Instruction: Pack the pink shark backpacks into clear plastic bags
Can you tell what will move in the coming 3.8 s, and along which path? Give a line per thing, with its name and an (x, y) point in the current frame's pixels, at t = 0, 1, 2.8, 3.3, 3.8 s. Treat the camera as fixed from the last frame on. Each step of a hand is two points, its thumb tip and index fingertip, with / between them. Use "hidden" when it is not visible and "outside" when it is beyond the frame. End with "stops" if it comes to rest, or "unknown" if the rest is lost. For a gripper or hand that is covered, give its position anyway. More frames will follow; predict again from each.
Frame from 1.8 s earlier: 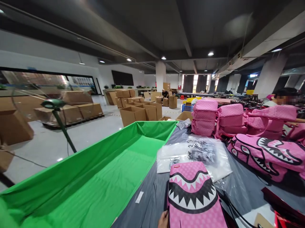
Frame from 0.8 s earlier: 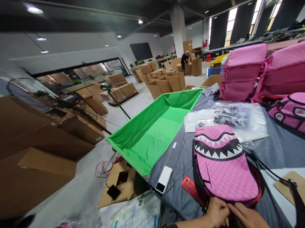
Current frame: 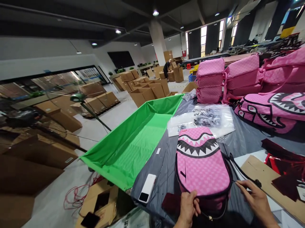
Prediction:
pink shark backpack: hidden (205, 165) (230, 181) (220, 177) (217, 170)
right hand: (235, 182)/(233, 182) (231, 183)/(231, 175) (253, 149)/(251, 156) (224, 179)/(232, 187) (206, 177)/(216, 179)

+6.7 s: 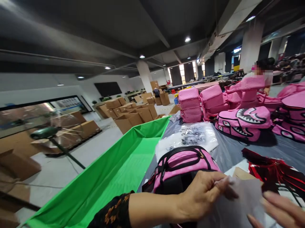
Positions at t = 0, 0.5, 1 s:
large translucent wrapping sheet: (238, 203) (204, 180) (184, 166)
left hand: (235, 180)/(239, 200) (179, 211)/(201, 190) (157, 152)/(163, 154)

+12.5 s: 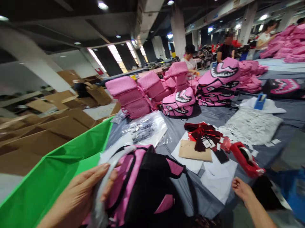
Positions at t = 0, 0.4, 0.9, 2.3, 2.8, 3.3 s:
pink shark backpack: (138, 187) (133, 200) (123, 213) (123, 203) (129, 178) (124, 171)
large translucent wrapping sheet: (109, 177) (96, 205) (81, 220) (79, 179) (101, 166) (93, 169)
left hand: (120, 165)/(116, 170) (111, 155)/(128, 177) (105, 169)/(118, 183) (90, 179)/(94, 162) (101, 152)/(86, 149) unknown
right hand: (234, 168)/(239, 178) (131, 163)/(150, 164) (96, 178)/(125, 172) (192, 165)/(193, 156) (260, 165)/(262, 168) (225, 178)/(226, 178)

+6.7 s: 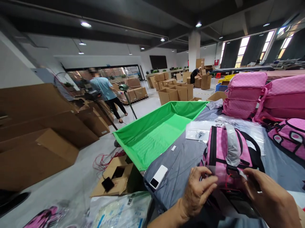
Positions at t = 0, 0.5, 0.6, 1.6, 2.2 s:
small translucent wrapping sheet: (228, 175) (228, 174) (227, 173) (227, 170) (214, 164)
left hand: (215, 185)/(217, 177) (214, 161)/(210, 166) (214, 157)/(210, 162) (220, 154)/(224, 150) (216, 163)/(214, 168)
right hand: (242, 178)/(241, 171) (238, 179)/(240, 171) (242, 177)/(243, 175) (225, 168)/(227, 175) (222, 167)/(212, 160)

